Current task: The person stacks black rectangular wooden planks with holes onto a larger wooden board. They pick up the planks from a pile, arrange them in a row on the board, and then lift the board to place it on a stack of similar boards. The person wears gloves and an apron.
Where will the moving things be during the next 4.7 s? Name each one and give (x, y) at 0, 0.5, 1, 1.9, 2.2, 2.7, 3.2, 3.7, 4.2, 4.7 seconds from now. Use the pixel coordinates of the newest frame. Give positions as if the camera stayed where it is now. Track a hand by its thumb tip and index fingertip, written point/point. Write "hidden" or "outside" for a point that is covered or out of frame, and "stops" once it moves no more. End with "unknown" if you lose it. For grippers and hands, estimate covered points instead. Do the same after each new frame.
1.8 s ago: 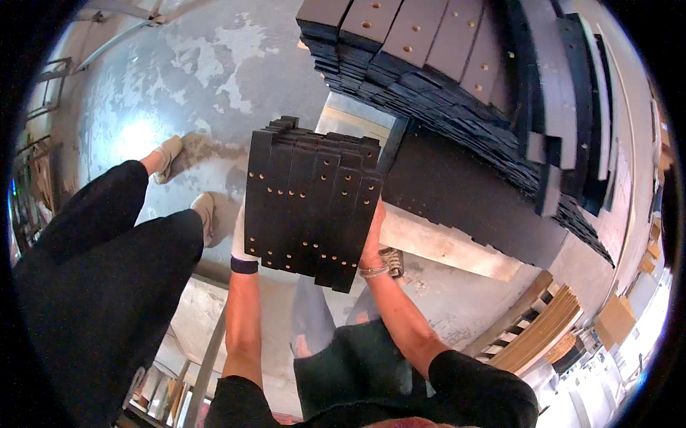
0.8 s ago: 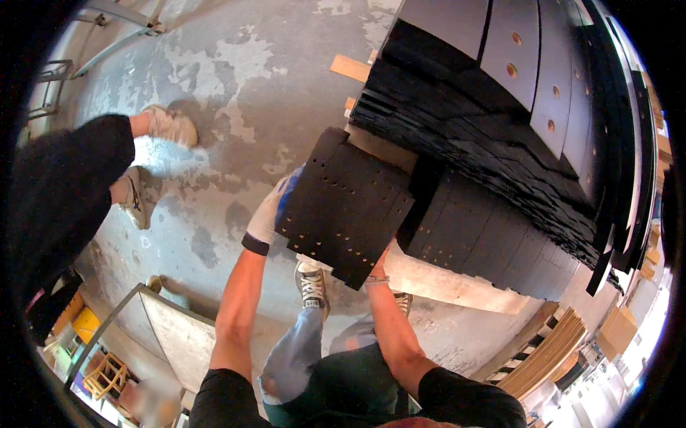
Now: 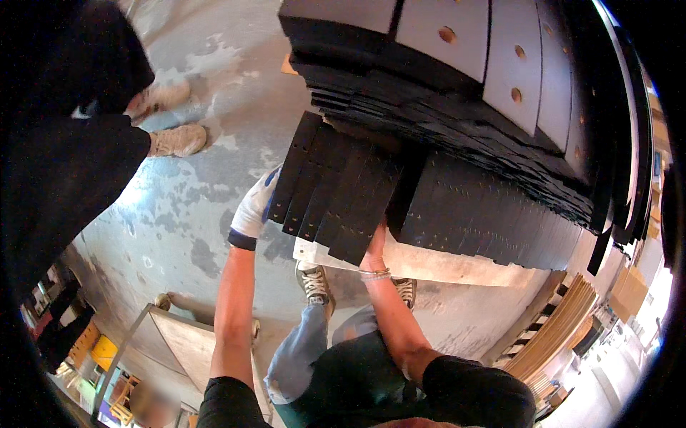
large stack of black planks: (334, 190) (340, 187) (341, 187) (347, 191) (351, 190) (356, 193) (345, 183) (351, 186) stops
left hand: (283, 185)/(287, 166) (282, 179)/(288, 168) (271, 179)/(282, 172) (282, 191)/(294, 175) (298, 199)/(296, 174) (315, 188)/(308, 166) (322, 187)/(320, 156) (311, 182)/(312, 158) (285, 172)/(292, 160) (285, 293)/(282, 267)
right hand: (376, 210)/(365, 199) (385, 214)/(369, 202) (385, 223)/(369, 211) (375, 239)/(371, 232) (365, 270)/(364, 252) (341, 260)/(347, 251) (318, 261)/(317, 239) (342, 256)/(355, 241) (347, 254)/(345, 234) (570, 315)/(571, 313)

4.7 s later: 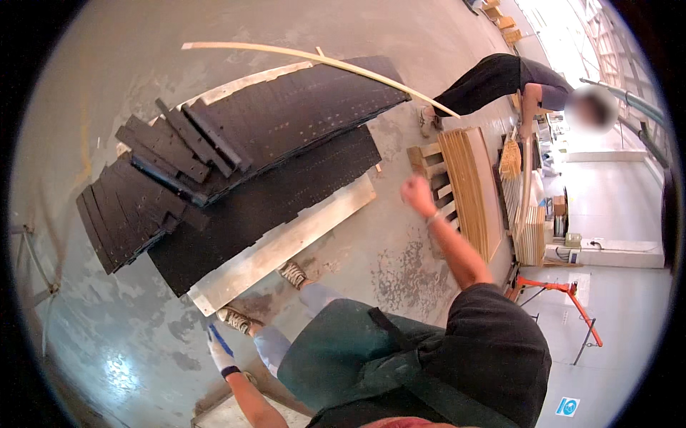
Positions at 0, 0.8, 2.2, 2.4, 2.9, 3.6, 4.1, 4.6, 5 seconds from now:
long thin wooden strip: (332, 62) (332, 68) (281, 229) (275, 209) (276, 198) (262, 197) stops
long thin wooden strip: (332, 62) (333, 67) (287, 240) (288, 235) (300, 232) (298, 223) (284, 236) (276, 223) (290, 210)
left hand: (219, 337)/(206, 326) (263, 358)/(254, 345) (295, 235)/(301, 230) (293, 230)/(299, 221) (290, 234)/(297, 223) (301, 225)/(300, 216) (303, 221)/(309, 213) (292, 225)/(298, 220) (290, 240)/(293, 235)
right hand: (403, 187)/(405, 185) (410, 108)/(413, 103) (347, 212)/(347, 203) (332, 191)/(330, 183) (325, 174)/(320, 169) (321, 175)/(317, 165) (342, 207)/(335, 200) (331, 197)/(325, 190) (328, 195)/(322, 190)

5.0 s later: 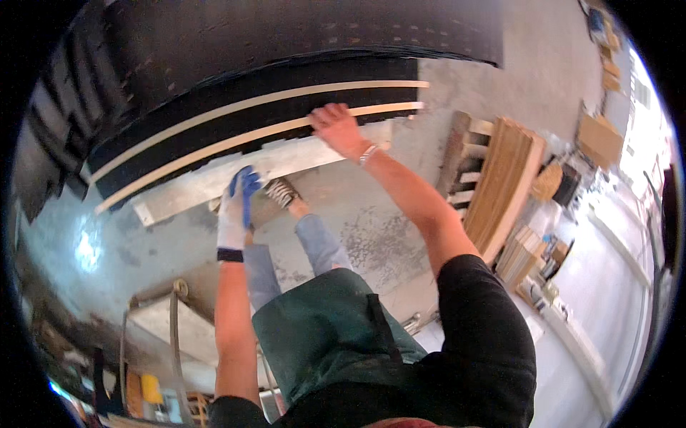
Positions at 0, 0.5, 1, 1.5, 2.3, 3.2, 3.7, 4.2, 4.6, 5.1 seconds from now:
long thin wooden strip: (257, 101) (257, 101) (236, 99) (224, 95) (131, 207) hidden hidden hidden hidden hidden
long thin wooden strip: (263, 132) (263, 134) (213, 145) (213, 145) (213, 145) hidden hidden hidden hidden hidden
left hand: (240, 177)/(250, 168) (237, 186)/(239, 173) (240, 189)/(245, 181) (240, 218)/(233, 206) (149, 395)/(139, 371) unknown
right hand: (320, 129)/(315, 119) (324, 126)/(321, 118) (322, 88)/(317, 78) (328, 81)/(322, 70) (190, 279)/(183, 257) unknown

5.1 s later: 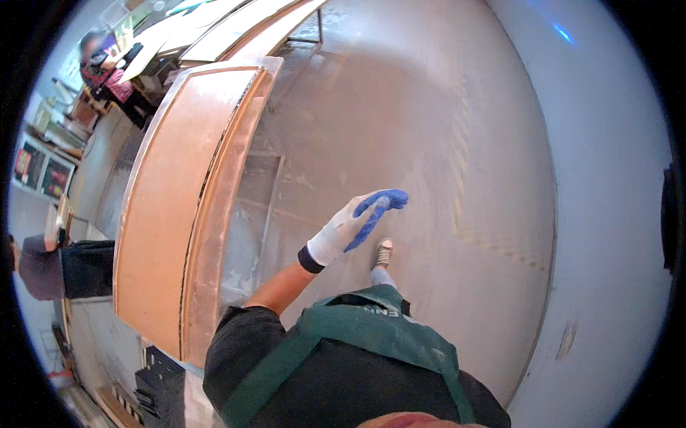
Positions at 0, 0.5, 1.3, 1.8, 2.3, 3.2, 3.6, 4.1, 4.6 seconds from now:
large rimmed wooden board: (234, 29) (234, 29) (234, 29) (254, 22) (262, 20) (252, 26) (251, 43) (249, 52) (251, 35)
left hand: (387, 203)/(400, 198) (355, 106)/(355, 104) (289, 27)/(294, 30) (263, 33)/(271, 35) (257, 45)/(261, 45) (257, 29)/(257, 34) (255, 56)/(260, 58) (264, 77)/(274, 85) (265, 19)/(261, 27)
right hand: (418, 328)/(416, 333) (425, 129)/(425, 132) (318, 24)/(314, 19) (287, 14)/(285, 14) outside (299, 6)/(300, 11) (266, 27)/(270, 28) (263, 34)/(266, 36) (260, 32)/(254, 29)

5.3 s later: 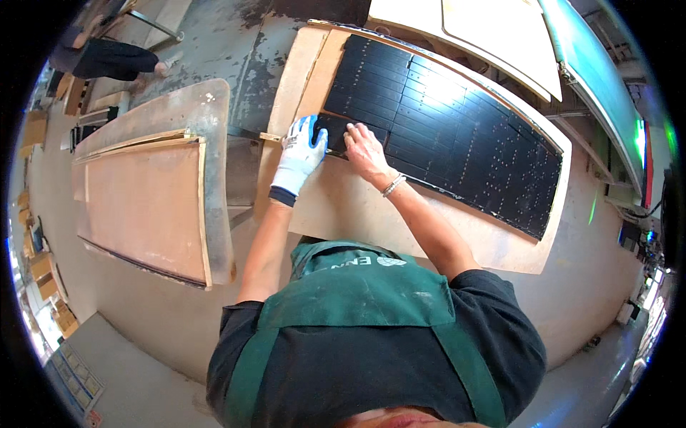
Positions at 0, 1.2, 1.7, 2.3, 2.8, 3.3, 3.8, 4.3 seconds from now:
small bunch of black planks: (349, 135) (352, 92) (352, 99) (365, 72) (338, 96) (302, 196) stops
small bunch of black planks: (420, 131) (420, 131) (420, 131) (420, 131) (420, 131) (420, 131) (415, 158) (415, 150)
left hand: (325, 130)/(314, 115) (302, 113)/(300, 105) (303, 116)/(304, 108) (304, 117)/(304, 109) (267, 134)/(272, 126) (272, 209)/(272, 201) (282, 206)/(277, 198) (279, 204)/(275, 196)
right hand: (349, 145)/(348, 134) (359, 120)/(363, 88) (358, 124)/(365, 91) (370, 95)/(379, 62) (358, 112)/(348, 80) (306, 201)/(287, 204) (420, 179)/(428, 154) (418, 170)/(427, 141)

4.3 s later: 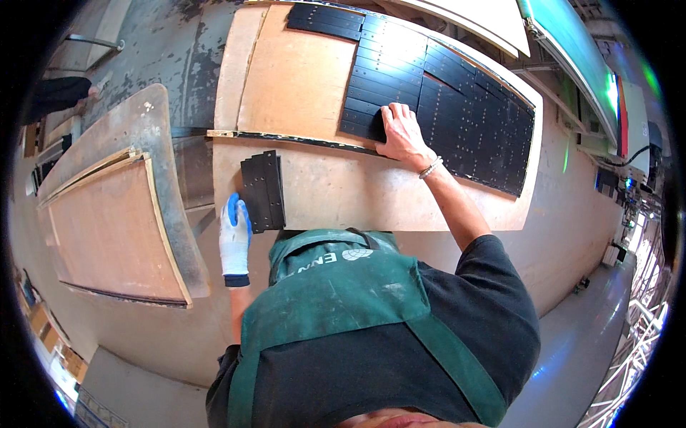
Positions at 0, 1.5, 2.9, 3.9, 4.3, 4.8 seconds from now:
small bunch of black planks: (375, 121) (382, 61) (261, 194) (258, 205) stops
small bunch of black planks: (394, 34) (394, 34) (394, 34) (382, 37) (372, 33) (304, 19)
right hand: (381, 143)/(386, 110) (392, 83)/(398, 53) (266, 196)/(242, 201) (388, 57)/(394, 26) (391, 50)/(392, 22) (319, 35)/(322, 7)

